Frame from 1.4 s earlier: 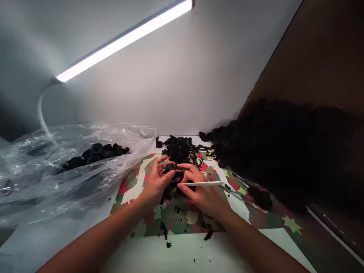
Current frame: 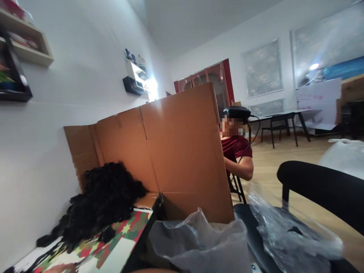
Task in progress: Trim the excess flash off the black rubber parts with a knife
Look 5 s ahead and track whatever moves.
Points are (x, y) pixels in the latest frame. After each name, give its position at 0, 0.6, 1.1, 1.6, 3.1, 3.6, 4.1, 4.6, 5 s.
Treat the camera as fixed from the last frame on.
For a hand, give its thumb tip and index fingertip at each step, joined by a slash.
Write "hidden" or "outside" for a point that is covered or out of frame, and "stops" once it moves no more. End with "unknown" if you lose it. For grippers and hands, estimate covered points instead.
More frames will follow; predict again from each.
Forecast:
white craft knife: hidden hidden outside outside outside outside (41, 259) outside outside

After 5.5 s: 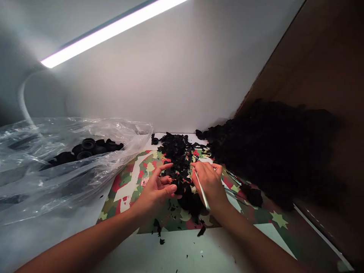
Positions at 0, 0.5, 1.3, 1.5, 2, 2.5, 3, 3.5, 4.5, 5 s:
white craft knife: (201, 188) (223, 174) (180, 201) (178, 202) (172, 214) (185, 175) (203, 177) (208, 172) (203, 188) (197, 188)
left hand: (178, 185)/(173, 164) (171, 173)/(173, 167) (178, 189)/(174, 169) (175, 191)/(173, 168) (175, 172)/(172, 173) (172, 177)/(169, 165) (180, 190)/(178, 174) (179, 184)/(175, 175) (179, 187)/(175, 172) (183, 193)/(179, 174)
right hand: (196, 170)/(192, 173) (198, 165)/(198, 172) (179, 181)/(175, 181) (176, 182)/(177, 188) (176, 181)/(178, 195) (186, 166)/(186, 172) (180, 179)/(180, 188) (183, 179)/(182, 184) (177, 185)/(179, 189) (177, 183)/(179, 197)

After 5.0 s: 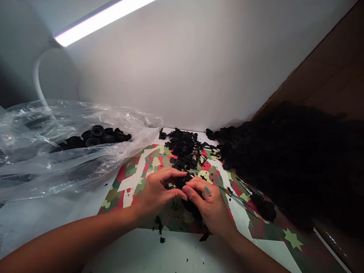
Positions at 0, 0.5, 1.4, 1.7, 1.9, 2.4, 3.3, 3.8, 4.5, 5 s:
white craft knife: (206, 193) (215, 178) (193, 177) (219, 168) (238, 167) (223, 206) (220, 185) (235, 193) (230, 209) (222, 220)
round black rubber part: (182, 182) (181, 180) (177, 181) (173, 180) (173, 180) (176, 183) (175, 190) (176, 187) (178, 186) (174, 185)
left hand: (190, 195)/(187, 175) (185, 185)/(182, 180) (185, 185)/(184, 188) (184, 186)/(181, 184) (184, 185)/(181, 181) (186, 190)/(179, 188) (186, 202)/(183, 196) (187, 198)/(182, 190) (186, 193)/(177, 191) (184, 193)/(177, 192)
right hand: (185, 184)/(185, 199) (189, 180)/(190, 196) (198, 174)/(195, 176) (203, 165)/(203, 169) (219, 163)/(204, 172) (188, 190)/(189, 193) (198, 171)/(198, 176) (201, 175)/(201, 180) (191, 194)/(191, 199) (188, 193)/(188, 200)

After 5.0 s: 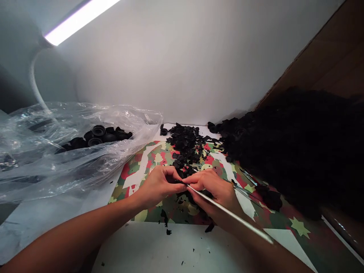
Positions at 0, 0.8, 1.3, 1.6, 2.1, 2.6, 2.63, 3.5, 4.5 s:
white craft knife: (226, 212) (234, 201) (228, 208) (218, 225) (237, 196) (229, 208) (228, 209) (216, 226) (238, 166)
left hand: (188, 187)/(180, 186) (188, 185)/(180, 187) (186, 186)/(179, 188) (186, 186)/(178, 188) (189, 186)/(184, 185) (187, 187)/(184, 186) (186, 188)/(184, 187) (182, 190)/(179, 189) (100, 116)/(104, 113)
right hand: (191, 187)/(191, 193) (193, 185)/(194, 193) (191, 188)/(192, 195) (191, 187)/(181, 187) (196, 180)/(197, 186) (191, 189)/(192, 195) (190, 190)/(191, 195) (187, 191)/(181, 193) (208, 157)/(213, 165)

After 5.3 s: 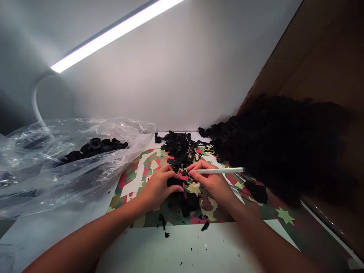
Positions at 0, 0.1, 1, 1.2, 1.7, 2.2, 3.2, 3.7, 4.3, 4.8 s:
white craft knife: (217, 171) (221, 171) (211, 179) (219, 168) (213, 180) (213, 180) (217, 162) (206, 180) (192, 184) (191, 226)
black rubber sheet of molded parts: (184, 199) (182, 193) (179, 194) (179, 195) (182, 193) (182, 192) (182, 187) (186, 186) (173, 184) (169, 185)
round black rubber part: (174, 183) (173, 177) (171, 182) (173, 176) (175, 174) (174, 175) (172, 173) (177, 172) (174, 174) (169, 171)
left hand: (182, 186)/(180, 180) (181, 181)/(178, 175) (179, 184)/(179, 171) (178, 180)/(177, 167) (180, 179)/(175, 169) (180, 180)/(173, 170) (176, 174)/(175, 166) (177, 175)/(174, 176) (179, 165)/(174, 175) (170, 158)/(170, 169)
right hand: (190, 170)/(193, 176) (191, 169)/(194, 175) (194, 166)/(191, 171) (195, 164)/(198, 170) (184, 176)/(187, 183) (183, 176)/(187, 184) (199, 167)/(201, 171) (184, 182)/(190, 187) (181, 178)/(184, 189) (179, 189)/(180, 203)

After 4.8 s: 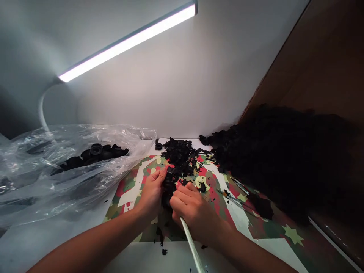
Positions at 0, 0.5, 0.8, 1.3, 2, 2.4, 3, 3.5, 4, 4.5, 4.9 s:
white craft knife: (191, 244) (229, 173) (224, 182) (211, 201) (202, 210) (210, 190) (217, 211) (211, 218) (206, 214) (223, 209) (206, 181)
black rubber sheet of molded parts: (168, 197) (195, 191) (186, 172) stops
round black rubber part: (168, 180) (179, 190) (179, 185) (177, 186) (180, 188) (177, 184) (177, 187) (174, 187) (171, 182) (172, 179) (180, 189)
left hand: (170, 168)/(170, 179) (181, 187)/(182, 184) (179, 184)/(176, 182) (182, 188)/(174, 183) (183, 191)/(173, 190) (179, 189)/(177, 177) (181, 192)/(175, 183) (179, 189)/(174, 186) (174, 180)/(167, 181) (170, 176)/(172, 168) (184, 197)/(186, 181)
right hand: (179, 201)/(179, 217) (199, 169)/(203, 177) (195, 174)/(197, 179) (186, 188)/(188, 195) (190, 186)/(185, 191) (196, 178)/(197, 183) (187, 191)/(186, 195) (186, 193)/(182, 199) (185, 191)/(181, 195) (194, 182)/(189, 187) (184, 184)/(186, 193)

